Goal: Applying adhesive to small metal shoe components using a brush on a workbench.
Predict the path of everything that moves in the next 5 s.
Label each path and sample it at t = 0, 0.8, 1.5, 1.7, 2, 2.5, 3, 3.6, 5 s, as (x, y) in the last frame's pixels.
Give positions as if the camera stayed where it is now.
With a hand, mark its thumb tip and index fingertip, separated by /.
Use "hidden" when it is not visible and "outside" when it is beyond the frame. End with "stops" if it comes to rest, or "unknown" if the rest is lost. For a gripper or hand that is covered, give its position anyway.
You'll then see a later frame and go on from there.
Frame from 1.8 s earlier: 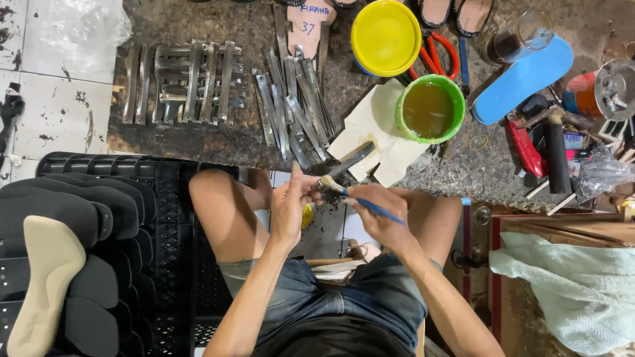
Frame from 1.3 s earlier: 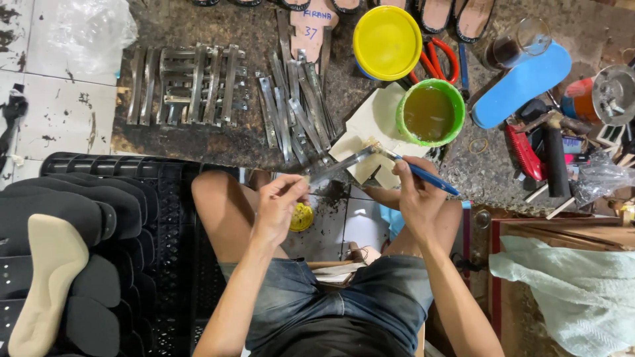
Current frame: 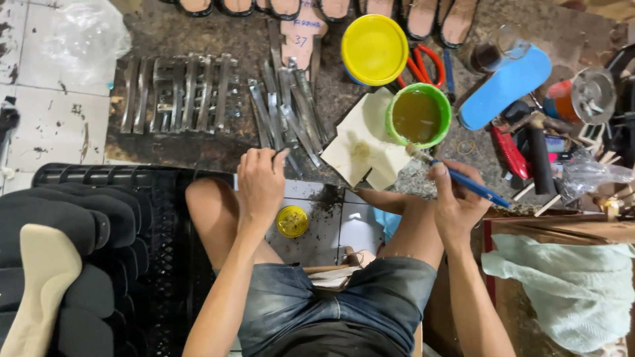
blue-handled glue brush: (461, 178) (468, 169) (372, 185) (362, 201) (387, 168) (386, 161) (337, 215) (373, 176) (419, 192)
metal shank strip: (277, 131) (337, 174) (336, 170) (339, 170) (338, 171) (328, 165) (329, 164) (331, 169) (163, 95)
left hand: (288, 153)/(277, 158) (319, 188)/(318, 182) (306, 181)/(310, 177) (299, 182)/(311, 180) (322, 195)/(316, 184) (306, 181)/(306, 182) (288, 173)/(305, 183) (313, 186)/(311, 185) (184, 139)/(181, 141)
right hand: (438, 162)/(440, 161) (453, 157)/(449, 157) (355, 182)/(355, 179) (343, 196)/(342, 193) (368, 167)/(367, 167) (371, 156)/(372, 152) (334, 208)/(321, 203) (356, 175)/(354, 172) (396, 181)/(399, 178)

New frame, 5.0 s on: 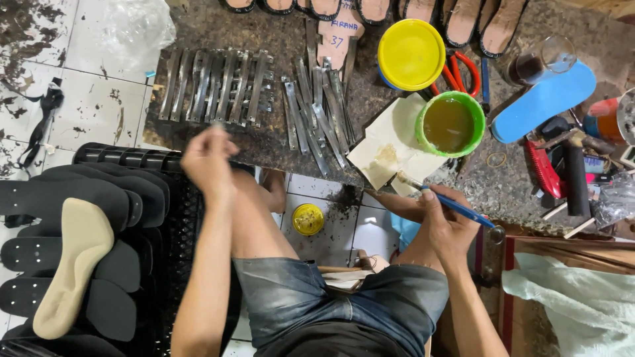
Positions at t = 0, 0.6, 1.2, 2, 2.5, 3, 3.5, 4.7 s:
blue-handled glue brush: (449, 201) (506, 171) (502, 172) (443, 190) (411, 196) (403, 204) (420, 184) (419, 191)
metal shank strip: hidden hidden (307, 120) (364, 190) (370, 186) (373, 185) (360, 181) (365, 181)
left hand: (221, 130)/(217, 131) (298, 138)/(299, 149) (293, 144)/(293, 145) (349, 198)/(347, 190) (348, 198)/(342, 188) (348, 201)/(341, 191) (338, 190)/(337, 194) (340, 196)/(341, 198)
right hand: (425, 188)/(429, 185) (486, 158)/(489, 154) (479, 159)/(484, 157) (424, 178)/(426, 177) (395, 189)/(396, 190) (385, 200)/(385, 200) (406, 175)/(409, 174) (403, 182)/(401, 182)

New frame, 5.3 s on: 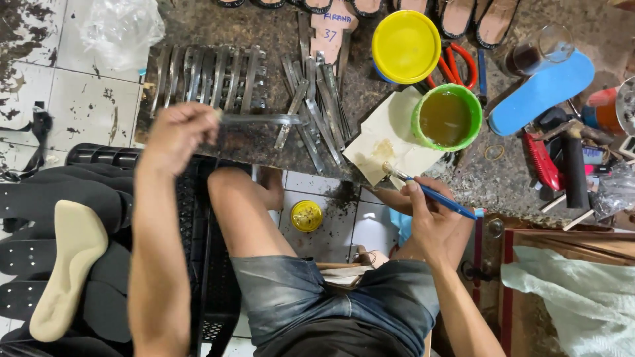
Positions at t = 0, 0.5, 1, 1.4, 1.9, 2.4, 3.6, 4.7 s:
blue-handled glue brush: (432, 193) (423, 196) (490, 152) (509, 168) (416, 164) (383, 194) (409, 162) (421, 190)
metal shank strip: (258, 119) (218, 105) stops
metal shank strip: (292, 113) (292, 113) (294, 124) (354, 161) (354, 176) (359, 167) (352, 164) (220, 92)
left hand: (214, 116)/(215, 114) (178, 89)/(176, 95) (285, 146)/(280, 145) (335, 187)/(332, 184) (339, 185)/(336, 180) (323, 177)/(332, 176) (336, 180)/(334, 183) (180, 76)/(180, 80)
right hand: (408, 178)/(412, 175) (403, 191)/(406, 187) (468, 138)/(477, 135) (499, 151)/(496, 160) (400, 157)/(400, 158) (365, 189)/(364, 189) (391, 155)/(390, 154) (400, 184)/(403, 181)

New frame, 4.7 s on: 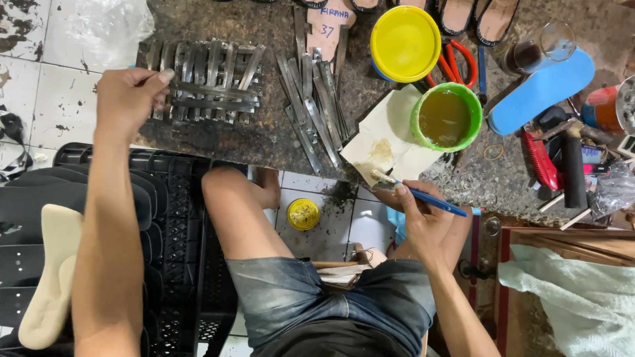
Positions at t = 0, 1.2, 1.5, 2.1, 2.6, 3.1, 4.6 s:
blue-handled glue brush: (421, 194) (507, 174) (431, 185) (389, 194) (411, 172) (397, 175) (420, 189)
metal shank strip: hidden (359, 161) (359, 176) (353, 171) (356, 174) (352, 162) (220, 83)
left hand: (171, 75)/(171, 80) (348, 181)/(344, 182) (340, 197)/(338, 186) (316, 183)/(324, 177) (338, 197)/(334, 188) (327, 175)/(328, 178) (177, 77)/(178, 72)
right hand: (400, 189)/(403, 185) (499, 159)/(497, 161) (410, 174)/(413, 173) (368, 188)/(368, 185) (391, 165)/(391, 165) (379, 169)/(383, 166) (399, 181)/(401, 178)

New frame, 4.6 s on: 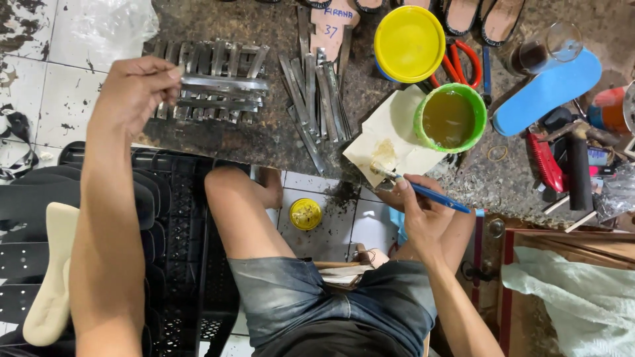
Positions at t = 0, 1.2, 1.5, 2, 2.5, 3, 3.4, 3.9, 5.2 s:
blue-handled glue brush: (423, 190) (493, 151) (517, 173) (429, 191) (440, 175) (422, 173) (399, 186) (402, 181) (394, 171)
metal shank strip: hidden (326, 111) (342, 151) (368, 216) (400, 191) (358, 172) (357, 169) (357, 166) (345, 159)
left hand: (180, 77)/(182, 72) (315, 145)/(316, 153) (324, 162)/(326, 171) (371, 175)/(369, 177) (383, 235)/(381, 221) (339, 190)/(335, 179) (334, 185)/(328, 174) (344, 193)/(334, 177) (323, 176)/(324, 177)
right hand: (401, 182)/(404, 180) (476, 137)/(480, 135) (507, 160)/(500, 164) (395, 211)/(420, 170) (403, 183)/(443, 156) (398, 168)/(406, 160) (380, 177)/(382, 175) (381, 177)/(381, 175) (380, 164)/(380, 159)

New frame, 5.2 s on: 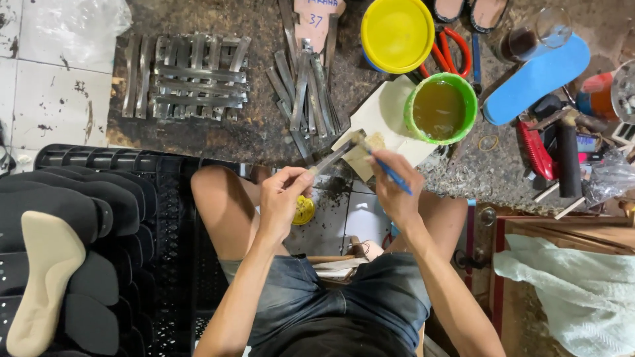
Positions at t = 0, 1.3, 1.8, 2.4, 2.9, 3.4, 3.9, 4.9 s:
blue-handled glue brush: (385, 167) (415, 167) (418, 181) (434, 195) (476, 138) (454, 186) (400, 179) (397, 171)
metal shank strip: (335, 156) (332, 159) (213, 69) (205, 61) stops
metal shank strip: hidden hidden hidden hidden (298, 99) (354, 174) (352, 169) (347, 158)
left hand: (313, 174)/(313, 175) (296, 172)/(297, 173) (161, 66)/(162, 67) (242, 84)/(242, 97) (292, 132)/(291, 131) (333, 190)/(332, 188) (327, 188)/(322, 177) (321, 175)/(322, 176)
right hand: (370, 159)/(371, 155) (394, 158)/(396, 152) (395, 170)/(399, 166) (408, 181)/(413, 177) (454, 132)/(461, 126) (432, 175)/(435, 175) (375, 173)/(376, 171) (375, 165)/(379, 162)

